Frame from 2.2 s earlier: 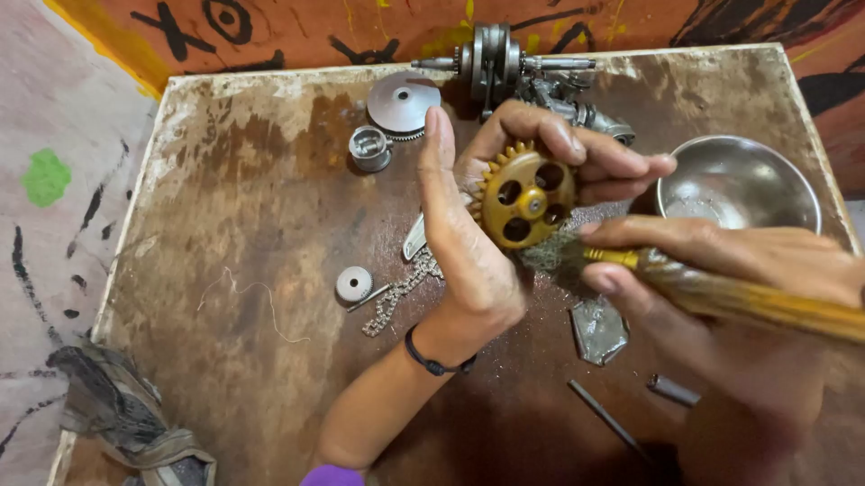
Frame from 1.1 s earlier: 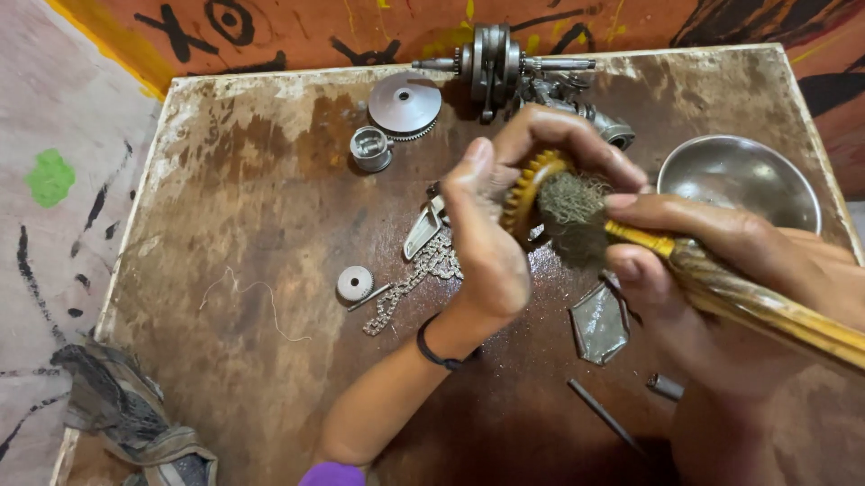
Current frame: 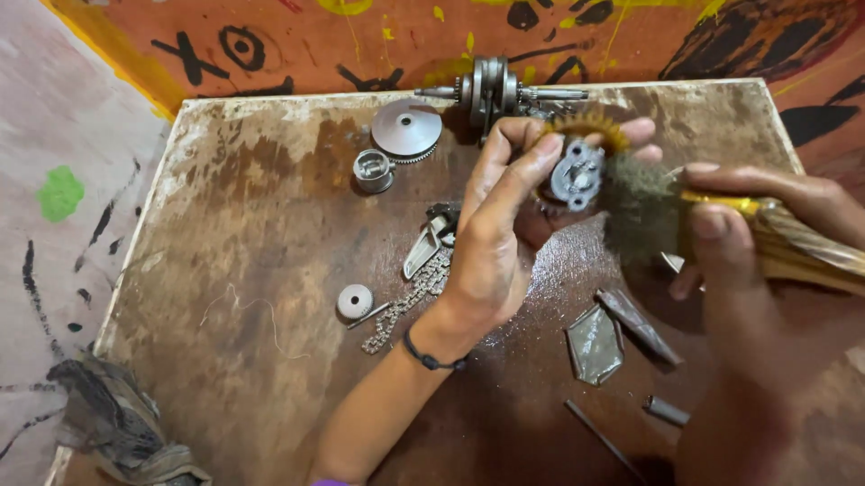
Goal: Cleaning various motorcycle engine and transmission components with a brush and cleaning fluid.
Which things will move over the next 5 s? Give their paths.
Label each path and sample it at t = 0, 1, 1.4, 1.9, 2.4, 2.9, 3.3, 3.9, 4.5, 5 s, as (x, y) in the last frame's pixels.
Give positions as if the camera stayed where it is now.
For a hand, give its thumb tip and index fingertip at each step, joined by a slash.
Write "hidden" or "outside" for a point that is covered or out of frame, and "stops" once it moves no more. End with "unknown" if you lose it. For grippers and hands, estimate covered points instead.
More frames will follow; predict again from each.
yellow gear with metal pump body: (578, 167) (534, 198) (522, 192) (515, 195) (530, 191) (523, 206) (541, 217) (547, 219) (546, 229) (514, 216)
wooden-handled paintbrush: (750, 229) (714, 267) (681, 273) (703, 254) (685, 256) (682, 261) (688, 253) (687, 245) (679, 241) (687, 237)
left hand: (545, 141)/(555, 139) (498, 132)/(572, 181) (486, 129)/(559, 179) (475, 134)/(535, 191) (488, 133)/(534, 184) (470, 141)/(547, 202) (476, 138)/(565, 204) (519, 157)/(609, 173) (529, 177)/(571, 230) (489, 158)/(543, 206)
right hand: (713, 192)/(727, 166) (671, 228)/(681, 195) (599, 226)/(606, 201) (657, 210)/(655, 196) (624, 218)/(624, 211) (640, 216)/(641, 211) (654, 216)/(653, 223) (634, 211)/(633, 203) (620, 214)/(619, 216) (639, 196)/(632, 206)

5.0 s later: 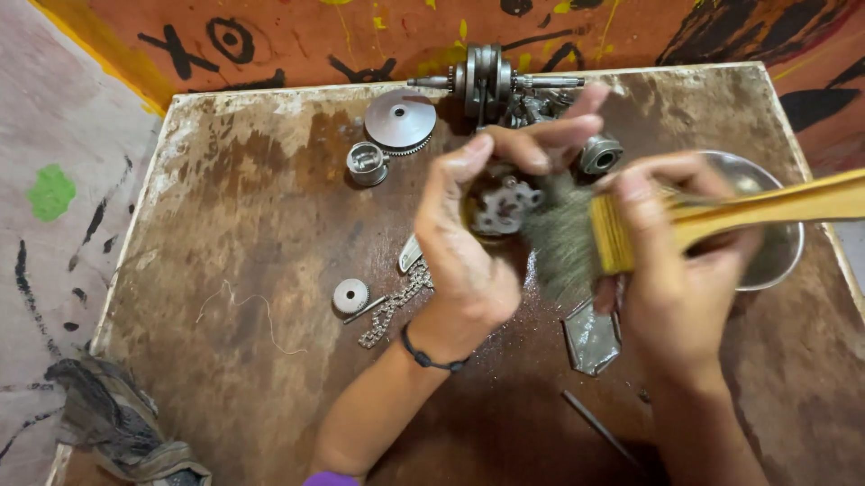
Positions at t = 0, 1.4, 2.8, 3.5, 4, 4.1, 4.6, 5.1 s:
yellow gear with metal pump body: (503, 203) (507, 218) (514, 211) (526, 216) (577, 198) (575, 195) (580, 206) (548, 205)
wooden-handled paintbrush: (683, 220) (693, 233) (687, 224) (665, 233) (738, 216) (736, 212) (723, 246) (711, 241)
left hand: (476, 143)/(532, 191) (484, 151)/(537, 216) (489, 156)/(533, 223) (501, 176)/(549, 215) (520, 158)/(595, 182) (517, 153)/(600, 164) (538, 149)/(602, 201) (512, 192)/(594, 186)
right hand: (632, 179)/(626, 189) (684, 179)/(678, 192) (659, 176)/(641, 182) (609, 215)/(612, 204) (767, 172)/(751, 170) (763, 169)/(748, 168) (668, 207)/(678, 200) (672, 204)/(655, 214)

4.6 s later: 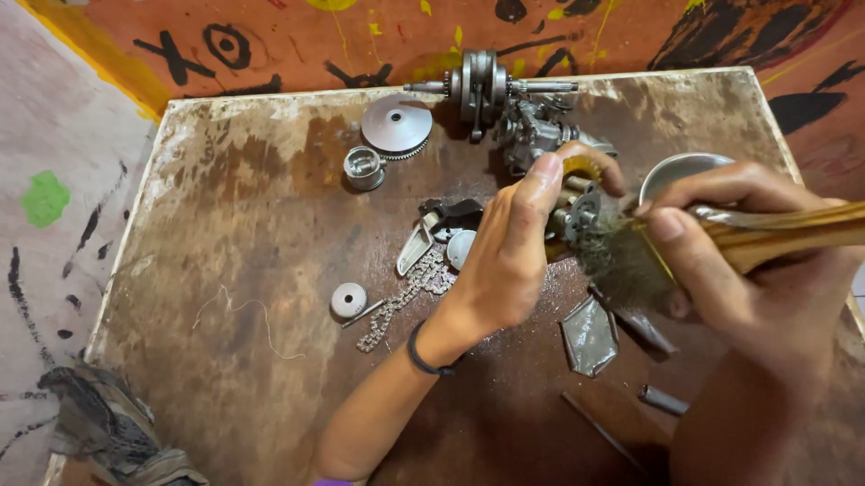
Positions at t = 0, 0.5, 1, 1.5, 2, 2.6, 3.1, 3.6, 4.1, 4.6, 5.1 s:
yellow gear with metal pump body: (577, 208) (546, 208) (555, 224) (592, 195) (603, 210) (564, 240) (553, 251) (567, 255) (571, 243) (559, 234) (576, 241)
wooden-handled paintbrush: (716, 246) (705, 241) (723, 223) (739, 219) (743, 219) (717, 267) (703, 265) (722, 237) (728, 220) (708, 245) (702, 254)
left hand: (536, 153)/(598, 203) (511, 195)/(591, 189) (509, 245)/(577, 168) (557, 225)/(591, 137) (577, 192)/(630, 177) (520, 254)/(590, 197) (505, 265)/(576, 199) (527, 275)/(587, 201) (521, 269)/(585, 188) (503, 241)/(586, 195) (523, 234)/(606, 199)
right hand: (663, 209)/(672, 202) (667, 206)/(650, 215) (708, 186)/(694, 197) (733, 162)/(728, 170) (731, 155)/(713, 174) (671, 206)/(662, 219) (644, 234)/(639, 246) (694, 183)/(677, 206) (730, 169)/(704, 183) (666, 198)/(650, 213) (650, 224)/(640, 230)

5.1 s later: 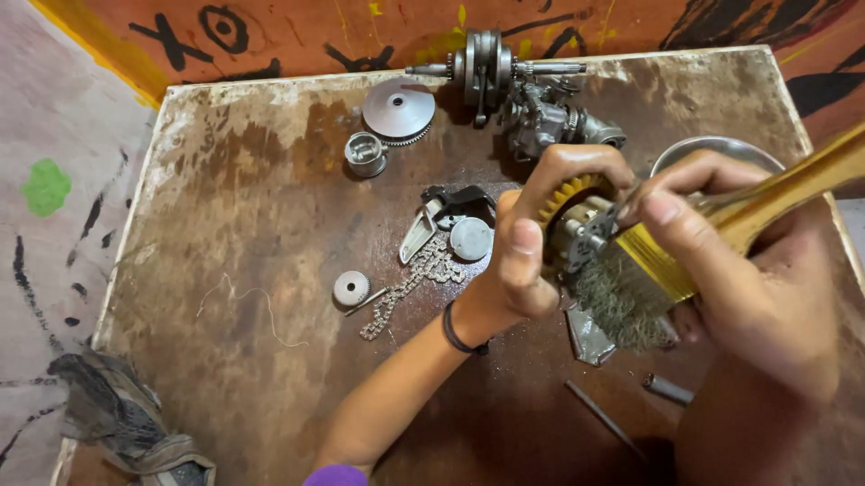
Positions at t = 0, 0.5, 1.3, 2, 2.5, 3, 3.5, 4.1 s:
yellow gear with metal pump body: (578, 224) (567, 207) (557, 201) (565, 213) (551, 197) (559, 194) (556, 183) (549, 197)
wooden-handled paintbrush: (710, 236) (718, 224) (713, 239) (713, 277) (708, 253) (711, 235) (709, 230) (702, 252)
left hand: (523, 217)/(610, 180) (526, 195)/(598, 175) (519, 210)/(574, 155) (516, 216)/(579, 163) (501, 174)/(582, 165) (510, 166)/(589, 165) (502, 152)/(592, 167) (497, 160)/(589, 166)
right hand: (656, 205)/(645, 212) (701, 163)/(699, 177) (667, 189)/(660, 202) (656, 236)/(657, 242) (646, 204)/(654, 209) (649, 196)/(662, 193) (649, 194)/(662, 178) (630, 212)/(632, 204)

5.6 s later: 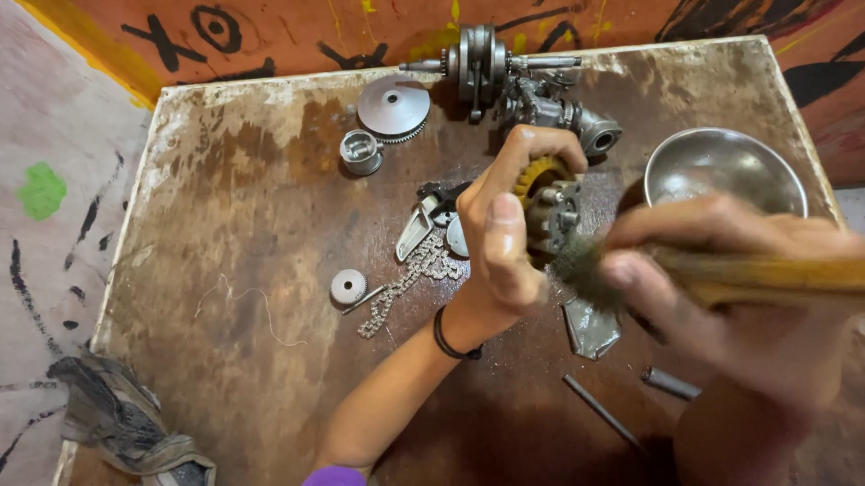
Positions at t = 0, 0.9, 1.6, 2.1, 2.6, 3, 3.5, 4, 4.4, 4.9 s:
yellow gear with metal pump body: (547, 209) (547, 197) (555, 184) (573, 169) (597, 192) (593, 209) (584, 199) (584, 207) (587, 214) (581, 206)
wooden-handled paintbrush: (710, 274) (708, 273) (705, 257) (709, 222) (741, 235) (743, 234) (722, 258) (716, 250) (746, 217) (731, 280)
left hand: (502, 193)/(566, 175) (491, 166)/(580, 177) (505, 125)/(595, 172) (537, 118)/(609, 154) (555, 174)/(632, 158) (534, 173)/(608, 200) (545, 184)/(583, 185) (533, 189)/(589, 184) (531, 205)/(589, 188) (561, 230)/(585, 182)
right hand: (613, 250)/(626, 231) (613, 233)/(626, 222) (600, 216)/(618, 199) (626, 193)/(644, 175) (711, 180)/(711, 175) (691, 182)/(714, 172) (659, 212)/(664, 198) (648, 222)/(657, 221) (725, 189)/(730, 183) (703, 251)/(714, 239)

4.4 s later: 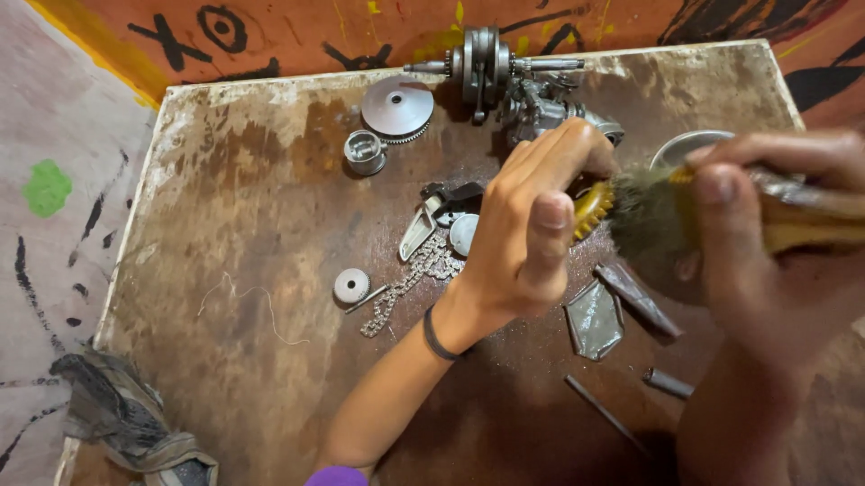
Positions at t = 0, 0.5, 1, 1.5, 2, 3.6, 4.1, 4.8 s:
yellow gear with metal pump body: (592, 212) (588, 204) (566, 203) (597, 193) (579, 214) (409, 153) (435, 148) (432, 160)
wooden-handled paintbrush: (750, 216) (735, 278) (719, 274) (749, 211) (740, 225) (783, 189) (731, 190) (745, 189)
left hand: (537, 202)/(593, 186) (568, 227)/(590, 180) (504, 185)/(593, 193) (557, 198)/(591, 185) (527, 189)/(594, 198) (424, 160)/(411, 148) (448, 155)/(431, 134) (483, 265)/(453, 214)
right hand: (729, 188)/(734, 182) (707, 250)/(717, 238) (672, 242)/(676, 228) (732, 181)/(728, 181) (699, 185)/(707, 179) (797, 150)/(768, 163) (694, 197)/(702, 191) (715, 182)/(712, 172)

